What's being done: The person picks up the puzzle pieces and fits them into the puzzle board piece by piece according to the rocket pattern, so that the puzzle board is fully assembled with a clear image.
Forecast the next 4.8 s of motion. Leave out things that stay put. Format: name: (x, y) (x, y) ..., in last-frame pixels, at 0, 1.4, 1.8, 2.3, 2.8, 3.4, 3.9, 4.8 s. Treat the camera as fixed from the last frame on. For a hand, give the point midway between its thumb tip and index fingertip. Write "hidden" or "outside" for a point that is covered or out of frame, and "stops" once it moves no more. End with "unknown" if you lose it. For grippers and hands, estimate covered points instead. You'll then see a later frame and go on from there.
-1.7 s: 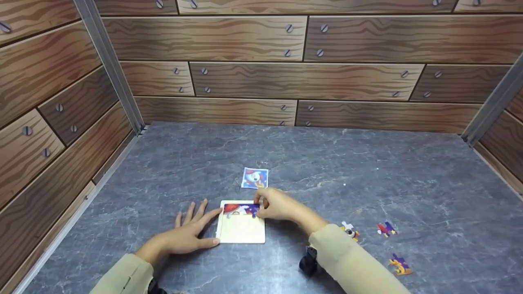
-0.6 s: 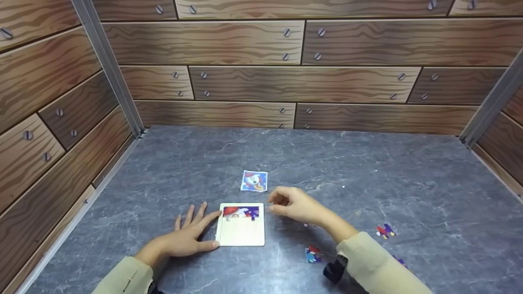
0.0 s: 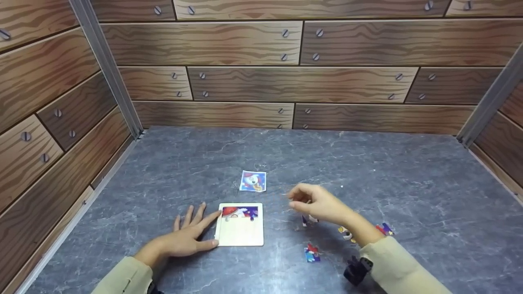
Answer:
white and purple puzzle piece: (310, 220) (310, 220) (310, 219) (310, 219) (311, 220) (312, 215) (311, 206) (294, 203)
right hand: (295, 205) (322, 215) (319, 220) (319, 223) (320, 224) (322, 220) (321, 212) (305, 211)

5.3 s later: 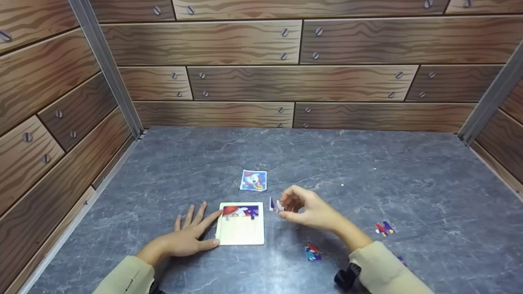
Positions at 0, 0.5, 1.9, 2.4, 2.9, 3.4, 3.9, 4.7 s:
white and purple puzzle piece: (276, 206) (256, 211) (230, 219) stops
right hand: (288, 212) (268, 217) (244, 225) (243, 226) (242, 225) (240, 223) (239, 224) (241, 217)

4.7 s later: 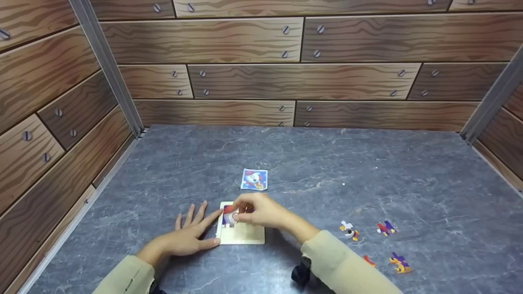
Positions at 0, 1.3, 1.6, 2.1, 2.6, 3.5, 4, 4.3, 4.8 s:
right hand: (241, 216) (282, 207) (297, 206) (325, 204) (346, 207) (356, 226) (354, 230) stops

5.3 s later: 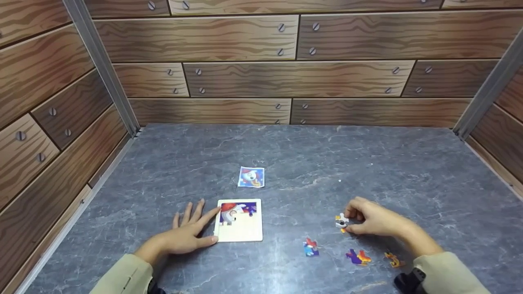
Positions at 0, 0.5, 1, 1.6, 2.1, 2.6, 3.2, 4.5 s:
white, black and orange puzzle piece: (342, 222) (342, 215) (343, 212) (330, 206) (315, 206) (297, 207) (276, 212) (242, 219)
right hand: (352, 225) (352, 221) (352, 219) (339, 213) (324, 212) (308, 213) (287, 218) (257, 223)

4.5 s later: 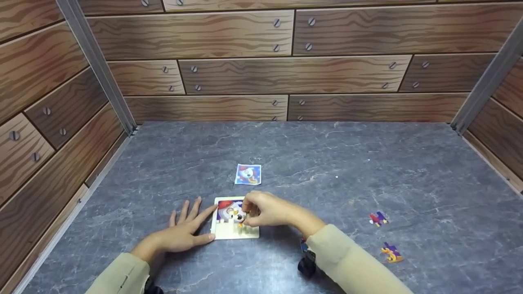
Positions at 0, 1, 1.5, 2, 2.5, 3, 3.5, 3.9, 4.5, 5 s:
right hand: (254, 220) (251, 221) (246, 217) (244, 219) (245, 219) (252, 213) (261, 213) (277, 211) (305, 206) (336, 202)

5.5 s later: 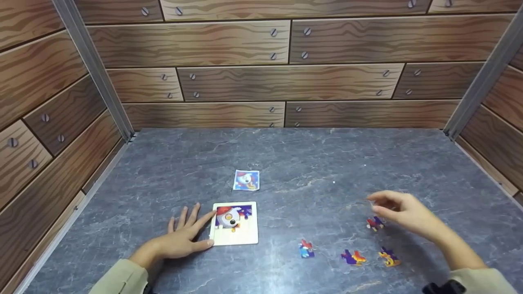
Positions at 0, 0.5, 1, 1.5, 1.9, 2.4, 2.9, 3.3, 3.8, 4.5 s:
red and purple puzzle piece: (375, 223) (375, 223) (375, 223) (374, 223) (373, 222) (373, 222) (377, 219) (375, 215) (365, 211) (330, 214)
right hand: (372, 207) (385, 216) (381, 222) (379, 221) (379, 222) (383, 225) (387, 224) (384, 221) (375, 218) (341, 220)

